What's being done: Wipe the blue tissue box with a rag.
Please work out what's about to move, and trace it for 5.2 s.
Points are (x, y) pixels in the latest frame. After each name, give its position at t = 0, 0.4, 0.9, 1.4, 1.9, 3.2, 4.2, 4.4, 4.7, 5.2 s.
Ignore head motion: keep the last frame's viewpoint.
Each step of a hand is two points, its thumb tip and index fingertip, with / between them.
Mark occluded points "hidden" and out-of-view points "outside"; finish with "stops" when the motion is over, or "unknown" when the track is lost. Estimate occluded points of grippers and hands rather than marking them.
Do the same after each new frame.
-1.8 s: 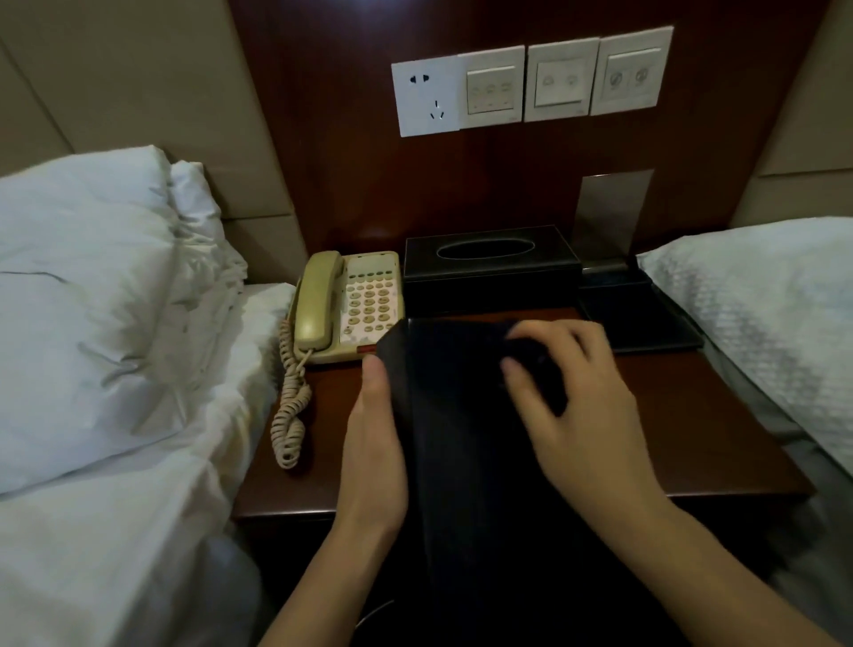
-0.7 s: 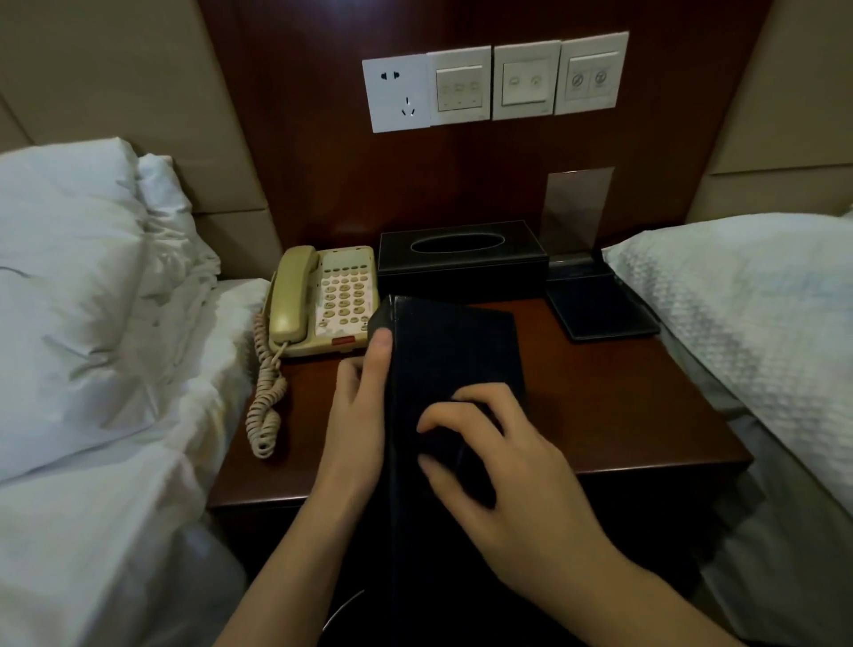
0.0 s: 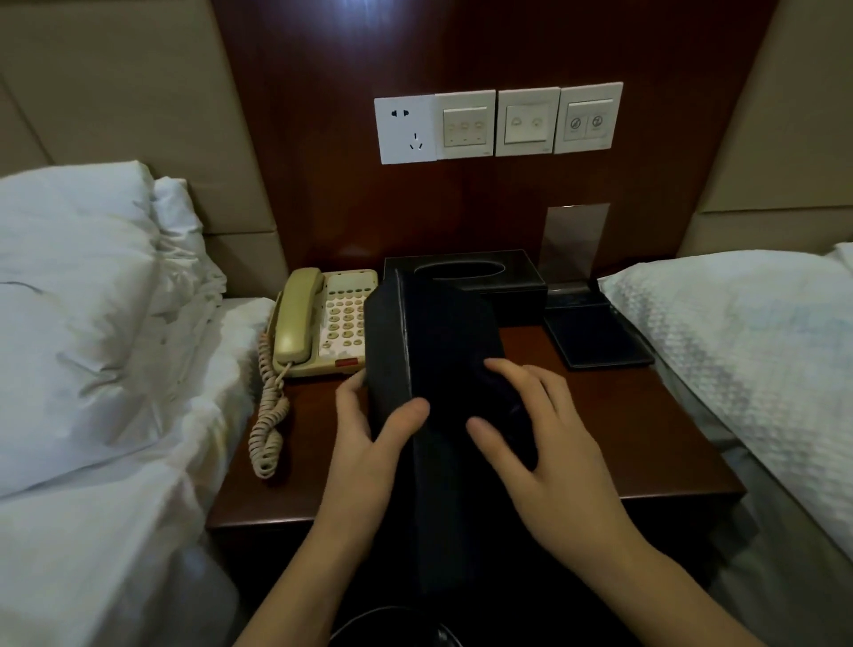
dark blue leather tissue box: (446, 420) (449, 427) (449, 423) (456, 425) (450, 428) (449, 429) (454, 427) (477, 428) (408, 415) (489, 390)
dark navy rag: (504, 414) (498, 424) (465, 470) (483, 538) (532, 533) (534, 553) (556, 424) (574, 339) (539, 521) (631, 424)
left hand: (447, 407)/(394, 362) (401, 384)/(376, 345) (425, 389)/(385, 343) (421, 396)/(386, 345) (417, 384)/(380, 345) (435, 422)/(387, 360) (427, 449)/(381, 349) (448, 454)/(401, 356) (447, 414)/(390, 365) (497, 379)/(463, 305)
right hand: (474, 422)/(481, 358) (454, 426)/(456, 383) (433, 481)/(427, 443) (445, 556)/(433, 513) (488, 524)/(482, 487) (494, 546)/(484, 497) (519, 403)/(530, 393) (537, 334)/(553, 305) (492, 515)/(491, 479) (564, 402)/(563, 374)

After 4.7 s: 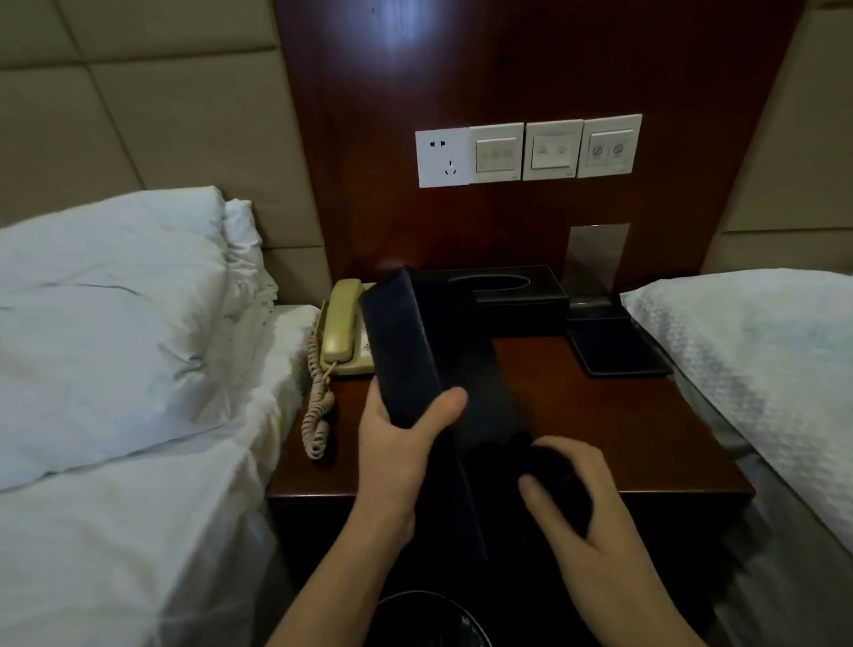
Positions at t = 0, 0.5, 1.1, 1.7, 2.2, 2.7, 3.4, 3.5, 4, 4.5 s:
dark blue leather tissue box: (444, 400) (509, 376) (510, 408) (492, 397) (487, 399) (496, 398) (500, 397) (501, 399) (500, 393) (496, 392)
dark navy rag: (553, 487) (629, 404) (612, 439) (629, 418) (559, 367) (467, 439) (495, 364) (565, 351) (430, 445) (614, 378)
left hand: (478, 399)/(429, 360) (520, 366)/(493, 309) (476, 425)/(437, 367) (429, 384)/(416, 383) (399, 372)/(383, 349) (393, 375)/(384, 351) (403, 378)/(391, 342) (408, 377)/(394, 343) (406, 375)/(391, 346) (445, 390)/(388, 356)
right hand: (514, 481)/(514, 452) (574, 383)/(576, 366) (550, 403)/(568, 409) (584, 381)/(584, 389) (545, 347)/(550, 327) (446, 460)/(443, 435) (479, 352)/(482, 334) (543, 332)/(549, 317) (399, 466)/(396, 440) (574, 370)/(598, 358)

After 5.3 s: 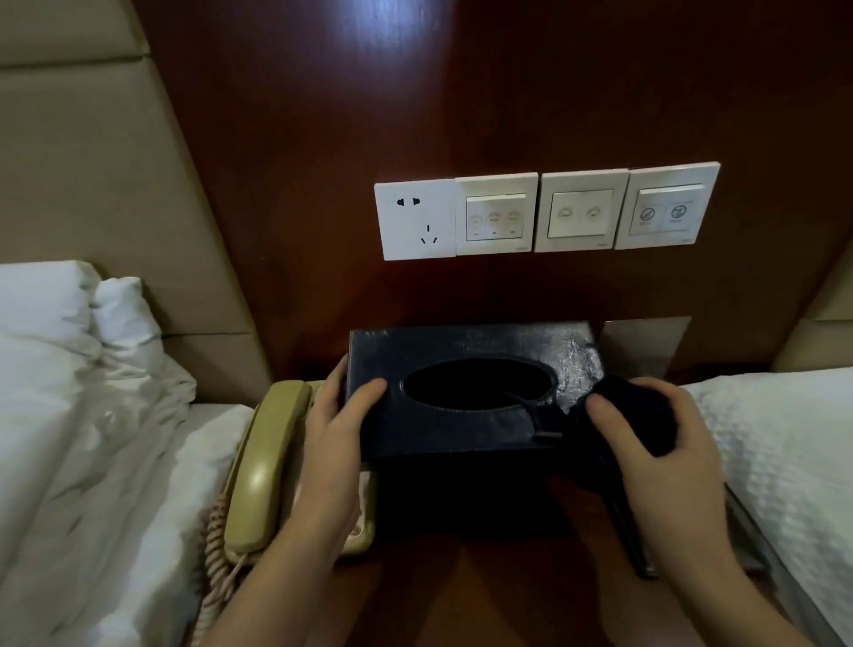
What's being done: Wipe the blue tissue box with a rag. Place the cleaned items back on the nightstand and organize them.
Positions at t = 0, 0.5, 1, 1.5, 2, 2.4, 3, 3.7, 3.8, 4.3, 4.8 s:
dark blue leather tissue box: (476, 394) (478, 365) (479, 367) (489, 379) stops
dark navy rag: (626, 424) (598, 365) (608, 359) outside outside (725, 638) (520, 587) outside outside outside outside
beige coiled telephone cord: (217, 574) (217, 574) (217, 574) (217, 574) (217, 574) (217, 574) (217, 574) (206, 608) (203, 611) (183, 628) outside
left hand: (382, 381)/(371, 351) (394, 343)/(396, 329) (396, 343)/(376, 337) (535, 607)/(566, 616) outside outside outside outside outside outside outside
right hand: (596, 402)/(616, 382) (567, 343)/(594, 331) (575, 338)/(604, 322) outside/(572, 603) outside outside/(714, 601) (515, 617)/(524, 565) outside outside outside outside

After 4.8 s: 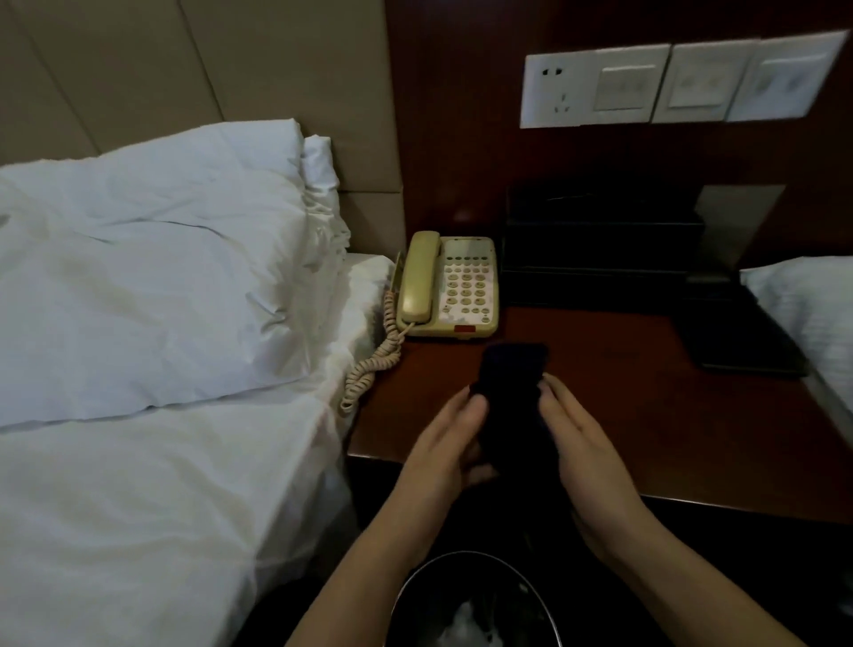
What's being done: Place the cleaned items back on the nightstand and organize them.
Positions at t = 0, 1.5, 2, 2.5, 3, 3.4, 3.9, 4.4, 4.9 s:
dark navy rag: (513, 407) (652, 394) (592, 415) (622, 453) (692, 454) (693, 453) (665, 480) (716, 458) (647, 466)
left hand: (495, 393)/(498, 383) (613, 372)/(624, 339) (611, 415)/(589, 326) (620, 431)/(584, 400) (603, 427)/(580, 314) (613, 325)/(625, 308) (601, 438)/(585, 356) (612, 395)/(639, 347) (625, 369)/(639, 359)
right hand: (530, 386)/(500, 370) (723, 234)/(643, 257) (641, 492)/(583, 448) (651, 474)/(630, 418) (739, 448)/(710, 363) (766, 411)/(742, 323) (686, 473)/(682, 436) (735, 439)/(811, 398) (782, 499)/(706, 366)

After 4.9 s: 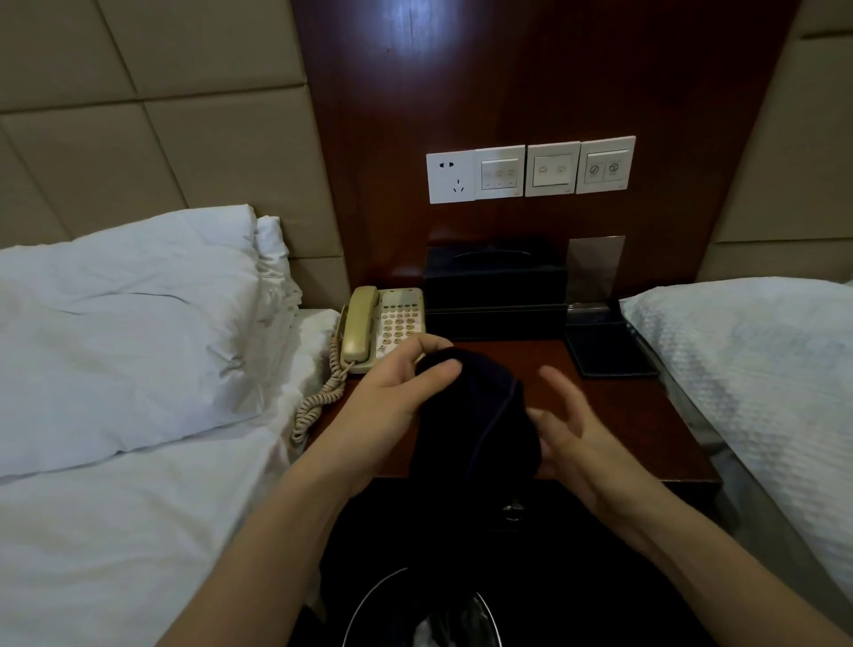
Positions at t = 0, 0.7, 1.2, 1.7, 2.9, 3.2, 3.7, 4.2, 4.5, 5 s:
dark navy rag: (477, 427) (504, 458) (494, 484) (489, 469) (517, 486) (479, 471) (438, 467) (376, 423) (369, 422) (361, 427)
left hand: (459, 366)/(465, 358) (473, 458)/(493, 441) (473, 480)/(474, 439) (447, 463)/(451, 442) (492, 480)/(500, 461) (463, 450)/(489, 446) (431, 469)/(425, 446) (362, 424)/(349, 384) (356, 440)/(362, 383) (351, 449)/(358, 398)
right hand: (524, 424)/(526, 363) (506, 412)/(506, 410) (530, 470)/(501, 420) (544, 482)/(564, 373) (533, 459)/(531, 441) (456, 516)/(473, 419) (443, 469)/(446, 446) (383, 429)/(393, 390) (374, 425)/(385, 383) (366, 439)/(373, 393)

